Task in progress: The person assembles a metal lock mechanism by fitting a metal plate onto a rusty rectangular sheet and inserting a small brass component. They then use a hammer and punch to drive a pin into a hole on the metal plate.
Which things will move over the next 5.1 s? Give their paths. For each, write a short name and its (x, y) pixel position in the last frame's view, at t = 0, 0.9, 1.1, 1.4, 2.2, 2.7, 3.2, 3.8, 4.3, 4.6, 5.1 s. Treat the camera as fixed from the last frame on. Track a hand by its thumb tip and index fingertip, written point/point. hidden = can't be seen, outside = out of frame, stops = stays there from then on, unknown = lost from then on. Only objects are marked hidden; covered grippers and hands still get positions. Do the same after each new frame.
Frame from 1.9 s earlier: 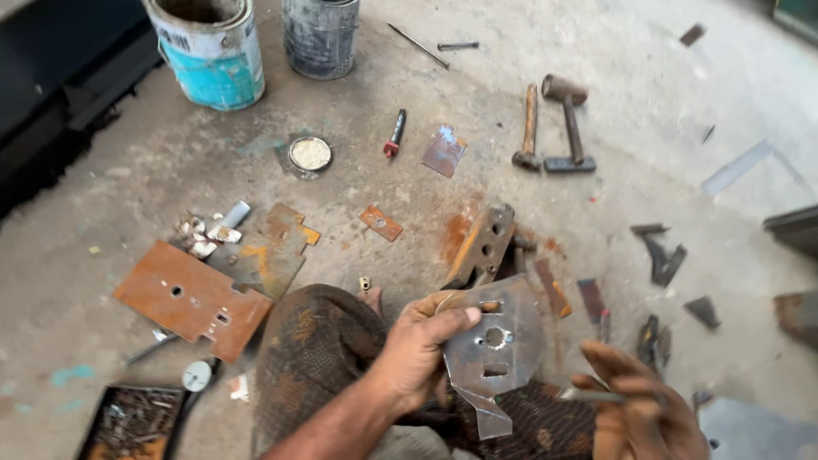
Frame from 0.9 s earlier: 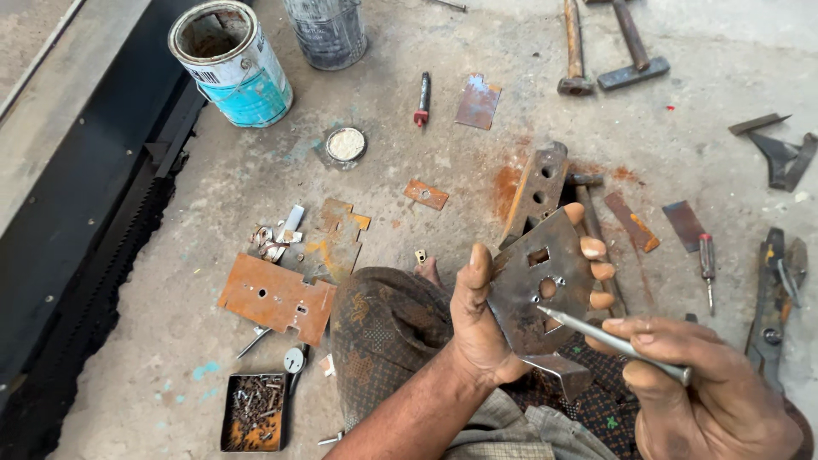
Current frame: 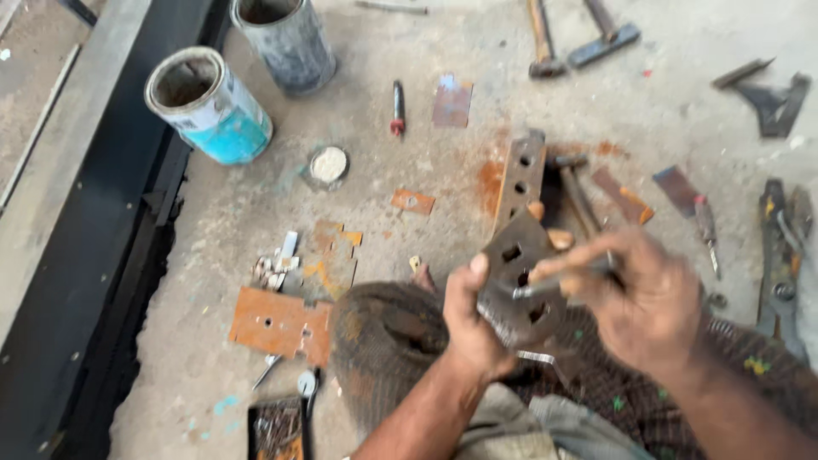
gray metal plate with holes and bent tab: (524, 284) (501, 267) (510, 273) (503, 278) (480, 254) (501, 274) (512, 277) (521, 277) (523, 282) (516, 273) (512, 264)
long steel nail punch: (562, 279) (533, 307) (557, 271) (529, 259) (601, 268) (586, 289) (567, 263) (591, 255) (596, 278) (551, 288) (562, 261)
left hand: (478, 254)/(533, 213) (464, 246)/(522, 219) (479, 254)/(528, 223) (474, 257)/(516, 239) (439, 240)/(498, 207) (450, 261)/(516, 187) (512, 287)/(542, 215) (486, 263)/(549, 229) (474, 257)/(536, 222) (503, 273)/(525, 215) (514, 274)/(515, 200)
right hand: (561, 297)/(571, 286) (548, 309)/(560, 294) (570, 275)/(568, 264) (528, 263)/(529, 250) (592, 288)/(602, 274) (600, 311)/(619, 295) (570, 273)/(564, 256) (616, 260)/(600, 251) (611, 286)/(616, 270) (562, 295)/(568, 278) (579, 275)/(580, 262)

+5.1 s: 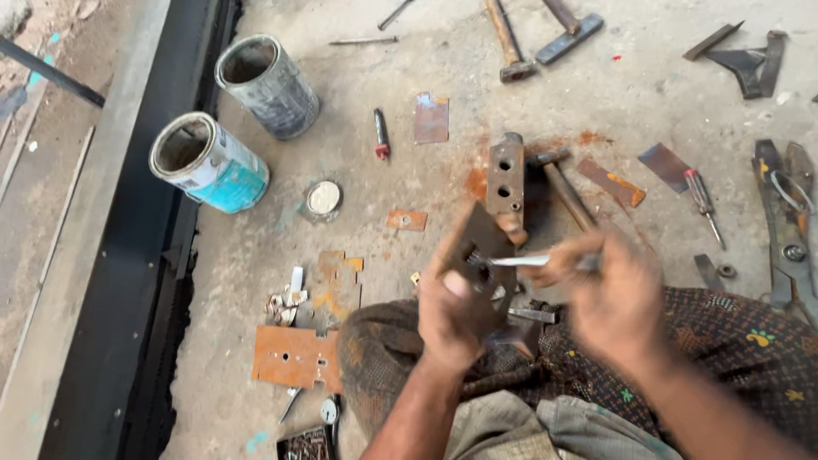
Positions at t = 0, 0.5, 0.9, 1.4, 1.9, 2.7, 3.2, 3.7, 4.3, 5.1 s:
gray metal plate with holes and bent tab: (483, 272) (455, 251) (490, 224) (507, 170) (511, 168) (513, 167) (514, 168) (512, 166) (523, 168) (521, 164)
long steel nail punch: (537, 261) (574, 235) (571, 258) (568, 278) stops
ball-peen hammer with wooden handle: (571, 202) (571, 202) (577, 207) (581, 207) (608, 178) (605, 159) (580, 186) (572, 197) (639, 157) (593, 164)
left hand: (480, 283)/(481, 210) (410, 232)/(459, 208) (453, 190)/(471, 196) (486, 151)/(483, 163) (494, 166)/(503, 168) (495, 164)/(501, 169) (497, 165)/(505, 171) (484, 160)/(490, 165) (497, 166)/(506, 174) (496, 157)/(504, 164)
right hand: (552, 273)/(551, 260) (571, 242)/(573, 235) (584, 286)/(591, 270) (595, 250)/(609, 224) (618, 234)/(633, 218) (604, 212)/(618, 215) (590, 224)/(610, 221) (588, 235)/(611, 229) (590, 219)/(594, 209) (576, 211)/(592, 211)

